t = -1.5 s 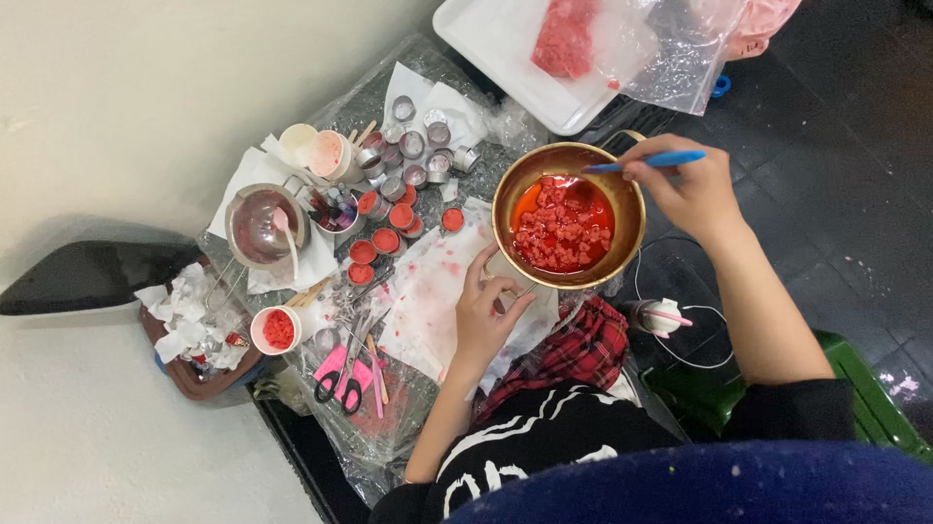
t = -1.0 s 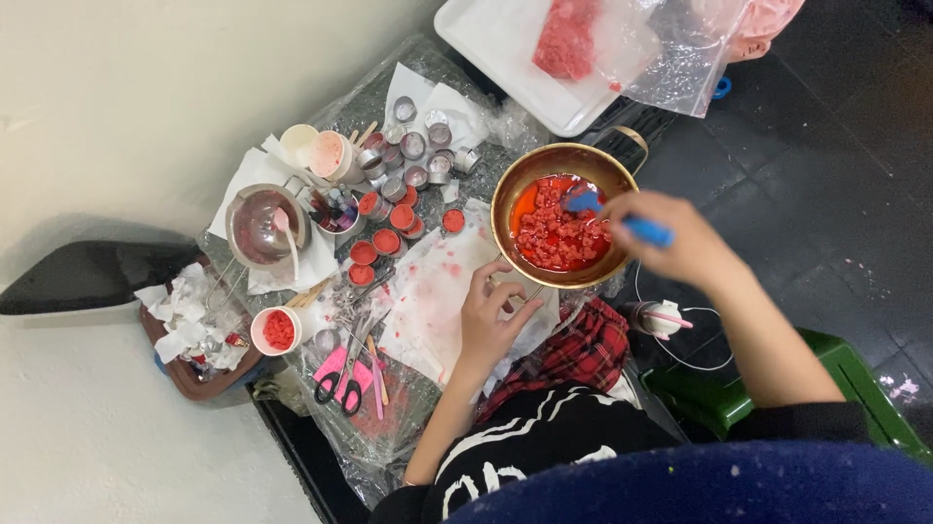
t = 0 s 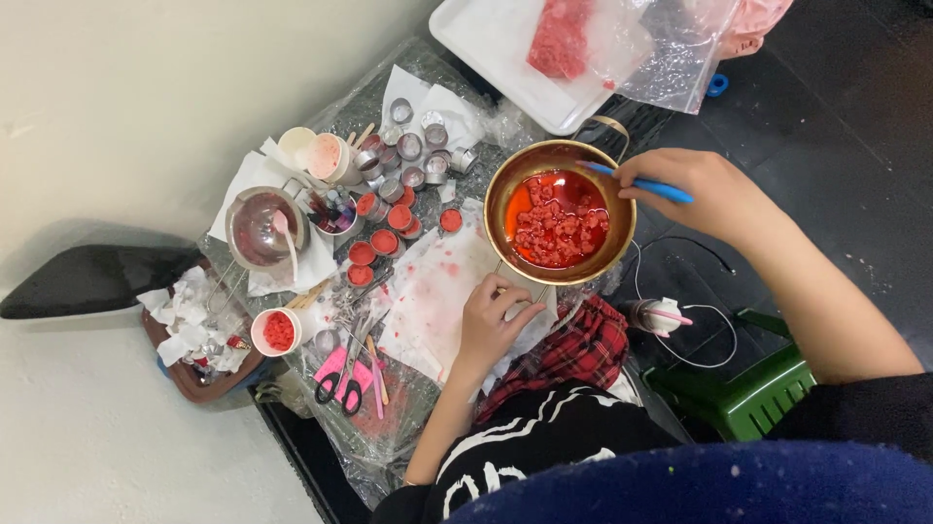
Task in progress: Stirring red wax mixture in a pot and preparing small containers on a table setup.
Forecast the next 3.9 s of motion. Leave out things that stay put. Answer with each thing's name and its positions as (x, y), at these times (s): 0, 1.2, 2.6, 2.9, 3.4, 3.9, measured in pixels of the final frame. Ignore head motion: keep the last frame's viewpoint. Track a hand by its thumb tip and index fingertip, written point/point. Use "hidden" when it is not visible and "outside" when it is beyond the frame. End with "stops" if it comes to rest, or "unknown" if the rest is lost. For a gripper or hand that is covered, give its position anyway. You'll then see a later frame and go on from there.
blue silicone spatula: (636, 182) (629, 200) (643, 221) (625, 245) (610, 239) (617, 253)
right hand: (626, 196)/(624, 177) (619, 215)/(624, 200) (623, 215)/(641, 223) (604, 233)/(623, 245) (604, 222)/(610, 230) (617, 256)/(617, 256)

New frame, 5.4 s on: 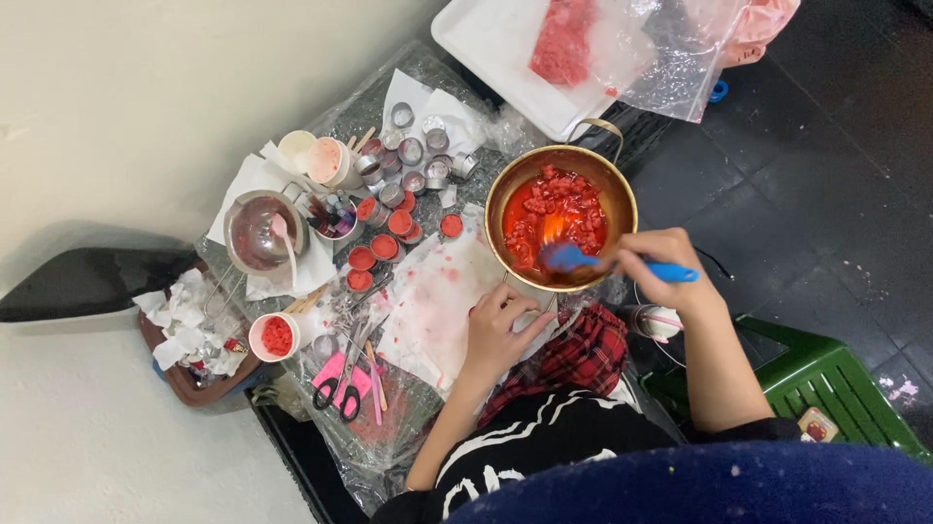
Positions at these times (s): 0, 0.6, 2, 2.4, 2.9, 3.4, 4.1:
blue silicone spatula: (618, 265) (619, 263) (652, 238) (622, 237) (660, 264) (611, 270) (640, 253)
right hand: (619, 252)/(607, 263) (623, 244)/(609, 265) (657, 210)/(645, 237) (617, 231)/(609, 237) (649, 254)/(654, 269) (621, 268)/(609, 278) (640, 248)/(628, 252)

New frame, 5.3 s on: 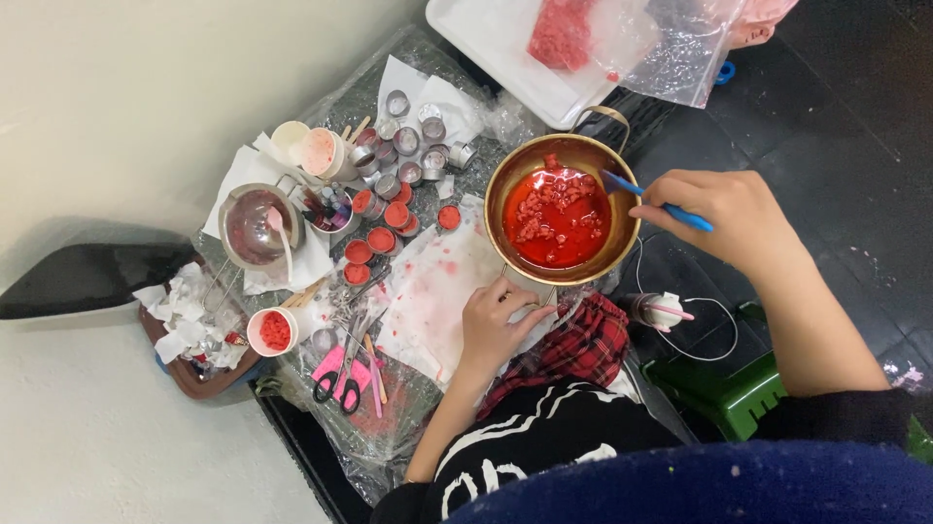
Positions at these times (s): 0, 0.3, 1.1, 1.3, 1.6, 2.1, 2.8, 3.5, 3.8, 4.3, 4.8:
blue silicone spatula: (657, 202) (642, 227) (668, 188) (656, 169) (630, 148) (583, 145) (638, 224) (645, 247) (661, 248) (650, 217) (655, 247)
right hand: (635, 214)/(656, 208) (615, 239)/(645, 232) (672, 172)/(674, 180) (648, 168)/(660, 164) (620, 152)/(629, 145) (581, 153)/(582, 141) (636, 212)/(645, 217) (659, 228)/(651, 241) (657, 236)/(655, 245) (645, 222)/(669, 207) (645, 244)/(664, 246)

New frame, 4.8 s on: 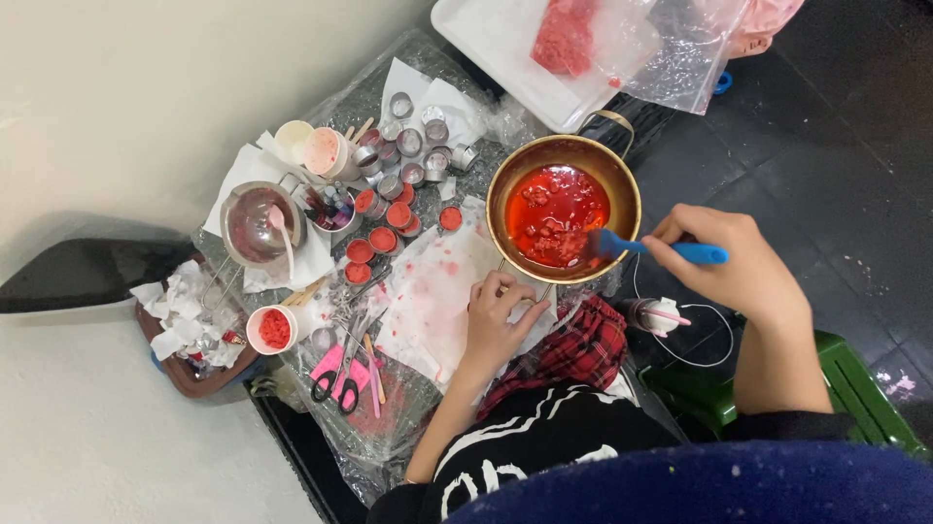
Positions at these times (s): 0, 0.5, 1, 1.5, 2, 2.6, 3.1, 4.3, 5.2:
blue silicone spatula: (657, 249) (662, 244) (616, 267) (621, 237) (630, 250) (638, 245) (621, 258) (620, 262) (630, 266)
thin pink stick: (376, 380) (376, 380) (376, 380) (376, 380) (376, 380) (376, 380) (376, 380) hidden (546, 249)
left hand: (545, 306)/(530, 297) (548, 310)/(535, 300) (549, 313)/(537, 305) (534, 304)/(525, 298) (501, 288)/(494, 268) (488, 274)/(476, 241) (492, 278)/(480, 246) (364, 328)/(356, 337) (528, 272)/(524, 262)
right hand: (648, 245)/(666, 248) (655, 236)/(673, 239) (616, 266)/(631, 266) (642, 234)/(640, 240) (641, 245)/(645, 253) (661, 237)/(655, 241) (645, 254)/(643, 265) (664, 295)/(647, 292) (699, 289)/(659, 298)

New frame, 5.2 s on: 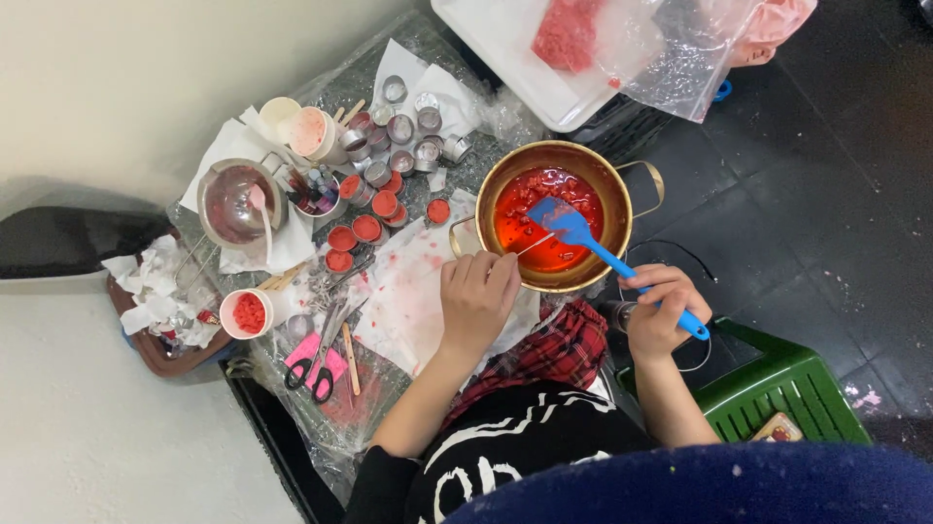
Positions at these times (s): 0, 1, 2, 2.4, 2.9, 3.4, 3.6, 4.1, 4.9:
thin pink stick: (534, 245) (538, 239) (546, 234) (543, 244) (534, 236) (536, 230) (536, 222) (550, 227) (541, 220)
left hand: (514, 266)/(511, 256) (518, 262)/(519, 262) (528, 267)/(534, 248) (529, 265)/(524, 262) (522, 258)/(514, 264) (526, 251)/(517, 262) (522, 242)/(513, 250) (541, 247)/(533, 256) (532, 244)/(523, 253)

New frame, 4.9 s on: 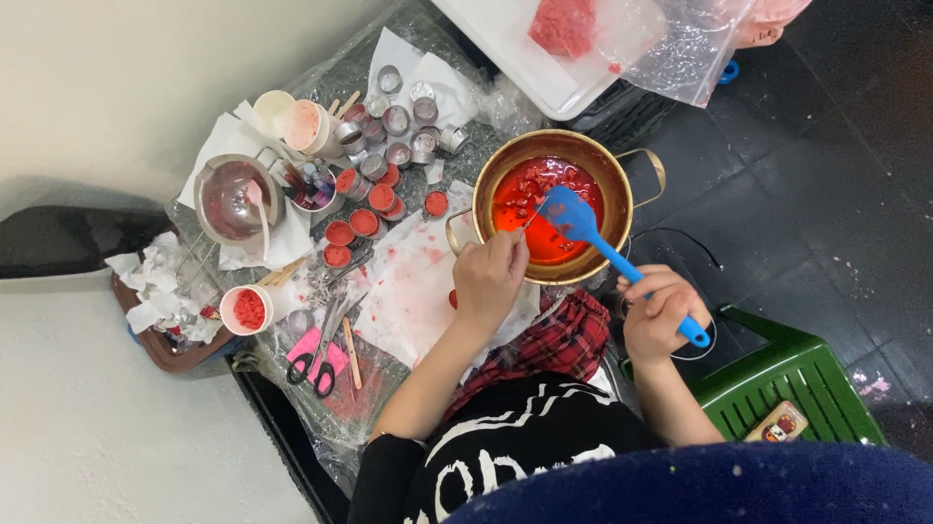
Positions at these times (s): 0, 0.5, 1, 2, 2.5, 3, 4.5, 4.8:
blue silicone spatula: (622, 265) (615, 260) (617, 255) (615, 252) (607, 248) (606, 251) (618, 236) (617, 246)
thin pink stick: (534, 215) (541, 225) (544, 236) (536, 234) (537, 233) (532, 236) (523, 232) (526, 219)
left hand: (526, 239)/(517, 248) (532, 247)/(525, 255) (533, 253)/(524, 262) (527, 256)/(521, 264) (526, 250)/(522, 256) (516, 258)/(511, 266) (511, 251)/(504, 254) (514, 237)/(507, 240)
right hand: (689, 290)/(649, 309) (697, 286)/(652, 306) (701, 277)/(657, 299) (703, 275)/(660, 299) (690, 274)/(650, 295) (688, 281)/(645, 303) (700, 266)/(657, 273) (697, 272)/(656, 288)

